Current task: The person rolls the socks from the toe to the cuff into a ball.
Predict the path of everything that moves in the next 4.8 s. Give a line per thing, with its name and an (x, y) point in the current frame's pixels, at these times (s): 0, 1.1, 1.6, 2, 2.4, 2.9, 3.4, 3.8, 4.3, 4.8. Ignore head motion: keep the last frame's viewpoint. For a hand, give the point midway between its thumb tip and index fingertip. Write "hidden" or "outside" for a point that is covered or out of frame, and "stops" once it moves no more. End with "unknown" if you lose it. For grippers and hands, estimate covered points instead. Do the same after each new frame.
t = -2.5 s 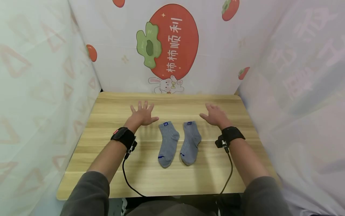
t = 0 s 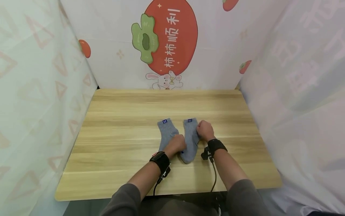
grey sock with blue logo: (191, 140) (188, 139) (183, 138) (178, 137) (173, 137) (168, 138) stops
left hand: (183, 146) (180, 146) (174, 145) (169, 145) (162, 145) (157, 146) (155, 147) (156, 149) (156, 150) (157, 146)
right hand: (200, 130) (195, 124) (190, 123) (185, 122) (179, 122) (174, 122) (171, 123) (171, 125) stops

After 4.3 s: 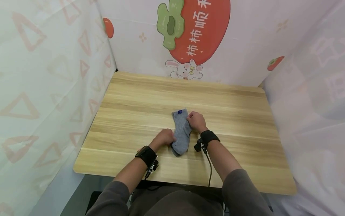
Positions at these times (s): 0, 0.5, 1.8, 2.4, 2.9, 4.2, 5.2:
left hand: (172, 141) (173, 138) (178, 150) (178, 153) (178, 156) (180, 156) (179, 149)
right hand: (188, 119) (188, 119) (183, 150) (181, 157) (181, 157) (184, 156) (183, 150)

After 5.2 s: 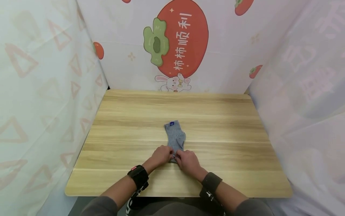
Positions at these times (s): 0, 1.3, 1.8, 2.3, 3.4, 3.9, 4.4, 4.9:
left hand: (172, 159) (173, 164) (172, 162) (172, 158) (172, 152) stops

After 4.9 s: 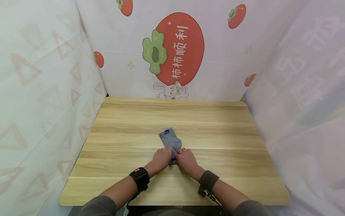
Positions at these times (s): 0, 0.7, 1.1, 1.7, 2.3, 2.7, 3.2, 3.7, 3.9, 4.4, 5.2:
left hand: (169, 157) (171, 165) (169, 161) (169, 159) (169, 154) stops
right hand: (176, 161) (175, 163) (176, 162) (176, 157) (177, 154) (176, 153) (177, 151) (176, 152) (176, 155) (176, 153) (176, 152)

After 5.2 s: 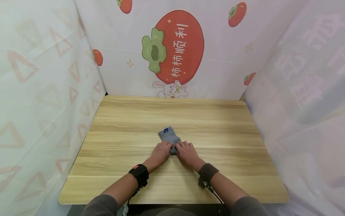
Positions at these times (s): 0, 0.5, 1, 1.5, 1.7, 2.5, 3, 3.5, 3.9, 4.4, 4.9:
left hand: (170, 151) (170, 149) (168, 147) (168, 144) (168, 145) (170, 148) (168, 146) (168, 147) (168, 147) (167, 147) (167, 142)
right hand: (176, 151) (176, 148) (176, 145) (176, 144) (176, 144) (175, 146) (174, 145) (175, 146) (175, 146) (174, 145) (174, 141)

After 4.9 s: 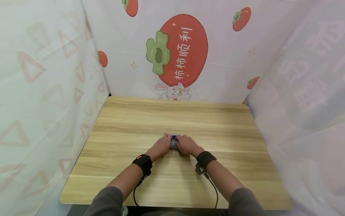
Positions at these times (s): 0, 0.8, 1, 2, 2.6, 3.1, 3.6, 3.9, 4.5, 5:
grey sock with blue logo: (174, 143) (175, 142) (174, 141) (170, 141) (170, 141) (173, 140) (175, 138) (176, 137) (176, 135) (175, 135)
left hand: (169, 144) (170, 139) (170, 139) (170, 139) (168, 137) (166, 138) (170, 137) (171, 136) (172, 132) (169, 131)
right hand: (176, 143) (176, 139) (176, 139) (173, 143) (174, 142) (176, 143) (177, 140) (177, 139) (180, 136) (179, 136)

